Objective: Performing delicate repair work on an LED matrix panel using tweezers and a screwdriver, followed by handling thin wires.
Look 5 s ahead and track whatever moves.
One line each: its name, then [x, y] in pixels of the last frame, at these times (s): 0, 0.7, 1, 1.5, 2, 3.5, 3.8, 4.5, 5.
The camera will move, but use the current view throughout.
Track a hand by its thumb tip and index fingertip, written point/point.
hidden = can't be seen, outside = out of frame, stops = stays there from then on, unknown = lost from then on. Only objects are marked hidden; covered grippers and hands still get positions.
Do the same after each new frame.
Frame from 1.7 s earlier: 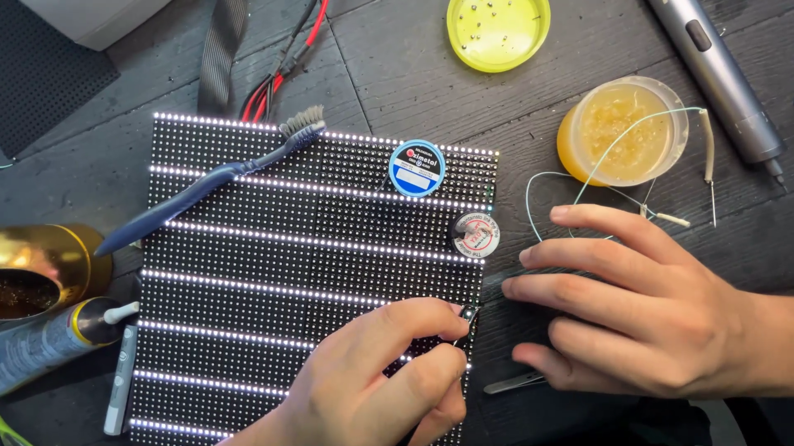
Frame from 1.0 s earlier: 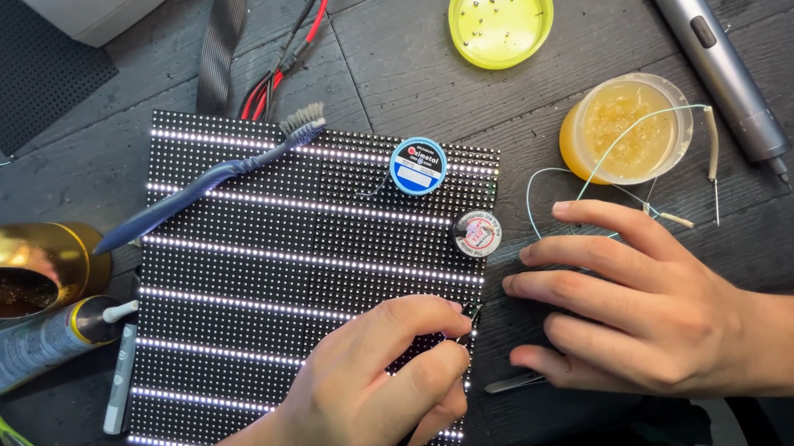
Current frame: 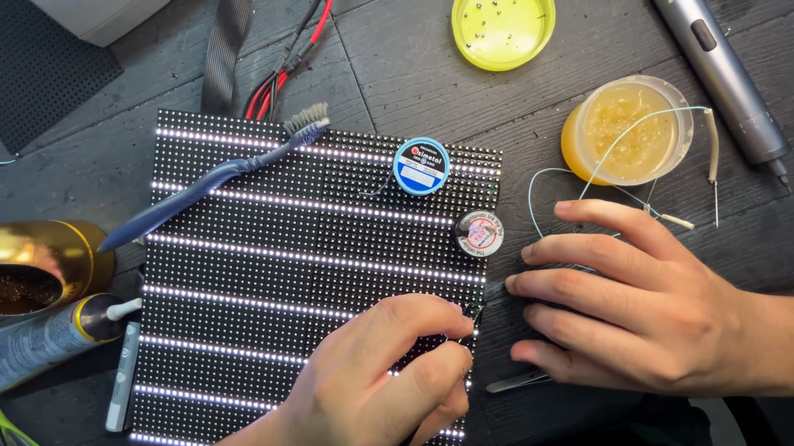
black curved tweezers: [475, 317] [474, 317] [473, 318] [480, 325] [470, 337] hidden hidden hidden hidden
left hand: [450, 358]/[449, 361] [449, 355]/[448, 360] [450, 354]/[452, 358] [452, 374]/[463, 361] [453, 381]/[454, 383] [419, 351]/[430, 338] [422, 347]/[431, 331] [425, 341]/[430, 338] [425, 335]/[438, 328]
right hand: [509, 355]/[537, 315] [508, 352]/[533, 311] [507, 349]/[534, 313] [511, 349]/[519, 298] [516, 325]/[529, 314] [500, 329]/[511, 312] [508, 339]/[492, 300] [493, 333]/[526, 318] [499, 331]/[505, 308]

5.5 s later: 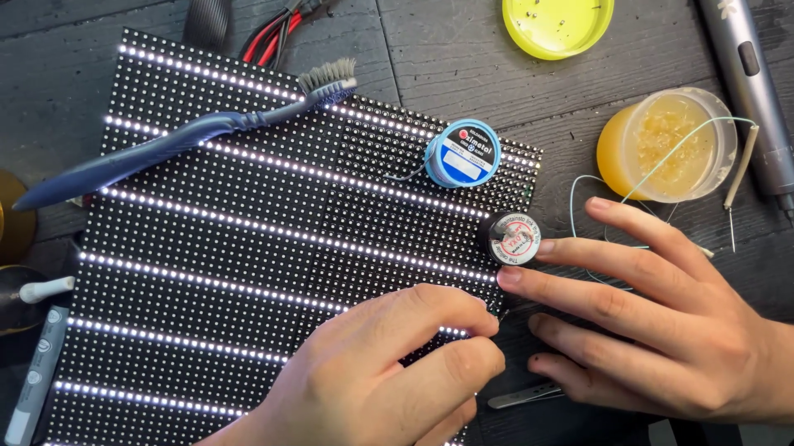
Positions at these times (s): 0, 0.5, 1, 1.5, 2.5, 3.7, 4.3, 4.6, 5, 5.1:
left hand: [461, 365]/[485, 358] [461, 361]/[485, 355] [461, 366]/[486, 353] [463, 367]/[481, 351] [462, 372]/[475, 352] [457, 369]/[473, 353] [453, 371]/[474, 355] [474, 363]/[481, 338] [472, 366]/[483, 341] [461, 362]/[474, 358]
right hand: [532, 367]/[541, 327] [530, 380]/[539, 326] [554, 365]/[534, 320] [539, 369]/[535, 319] [528, 375]/[522, 323] [523, 373]/[519, 322] [528, 368]/[523, 322] [525, 365]/[523, 321] [554, 364]/[525, 315] [550, 360]/[524, 317]

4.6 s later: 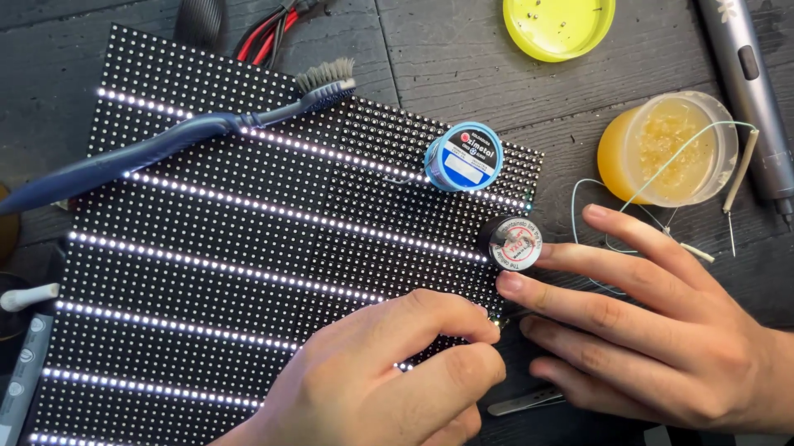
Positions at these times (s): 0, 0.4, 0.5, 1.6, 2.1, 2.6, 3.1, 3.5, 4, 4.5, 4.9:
black curved tweezers: hidden hidden hidden [500, 332] [500, 332] [501, 333] [321, 308] [289, 279] stops
silver tweezers: [537, 399] [537, 399] [537, 399] [537, 399] [537, 399] [537, 399] [537, 399] [567, 445] outside [421, 390] [475, 380]
left hand: [481, 371]/[487, 345] [478, 374]/[489, 348] [468, 371]/[482, 366] [478, 372]/[488, 372] [482, 371]/[493, 374] [489, 381]/[494, 376] [434, 379]/[432, 294] [433, 405]/[416, 354] outside [544, 386]/[501, 391] [509, 379]/[521, 370]
right hand: [532, 373]/[530, 327] [563, 372]/[531, 321] [558, 368]/[530, 324] [540, 373]/[533, 319] [541, 373]/[539, 320] [544, 377]/[539, 322] [579, 445]/[600, 408] outside outside/[602, 439] [636, 440]/[574, 374] [570, 387]/[583, 346]

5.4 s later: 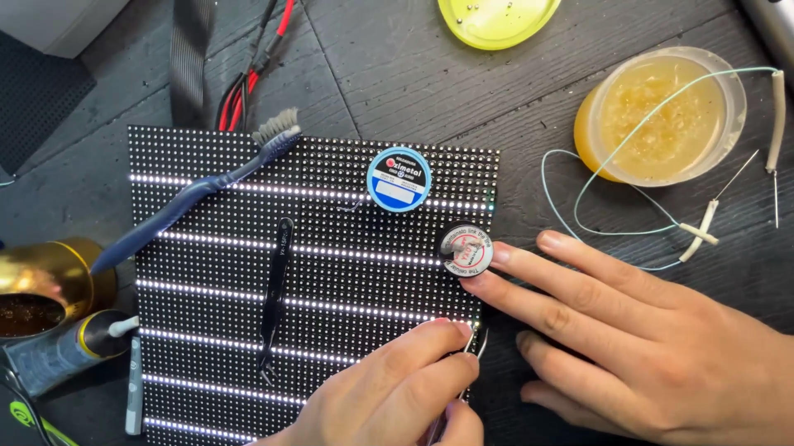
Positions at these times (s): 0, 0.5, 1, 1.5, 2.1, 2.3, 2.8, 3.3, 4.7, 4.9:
silver tweezers: [457, 382] [457, 374] [460, 379] [462, 376] [464, 370] [465, 364] [466, 359] [468, 355] stops
right hand: [516, 386]/[530, 339] [515, 388]/[542, 346] [519, 386]/[540, 344] [516, 387]/[541, 345] [517, 386]/[545, 346] [518, 388]/[545, 348] [518, 393]/[539, 349] stops

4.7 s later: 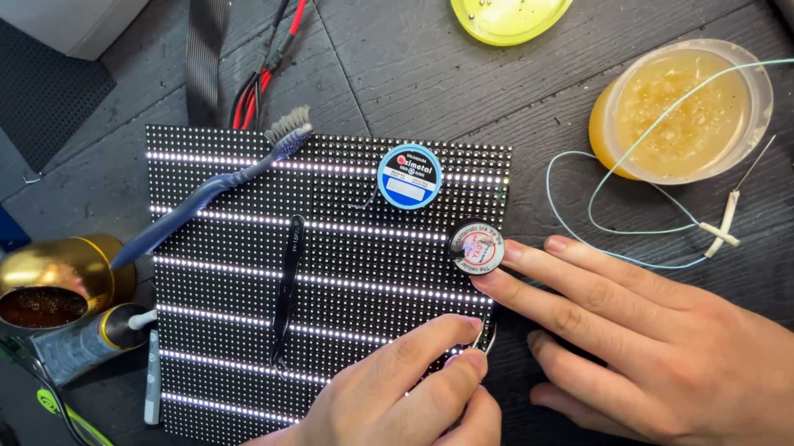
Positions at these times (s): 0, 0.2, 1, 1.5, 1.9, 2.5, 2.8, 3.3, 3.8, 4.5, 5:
left hand: [465, 365]/[470, 366] [467, 368]/[469, 366] [464, 369]/[469, 372] [466, 369]/[470, 370] [464, 371]/[471, 381] [468, 370]/[472, 370] [469, 368]/[473, 366] [469, 371]/[470, 366] [466, 375]/[465, 401] stops

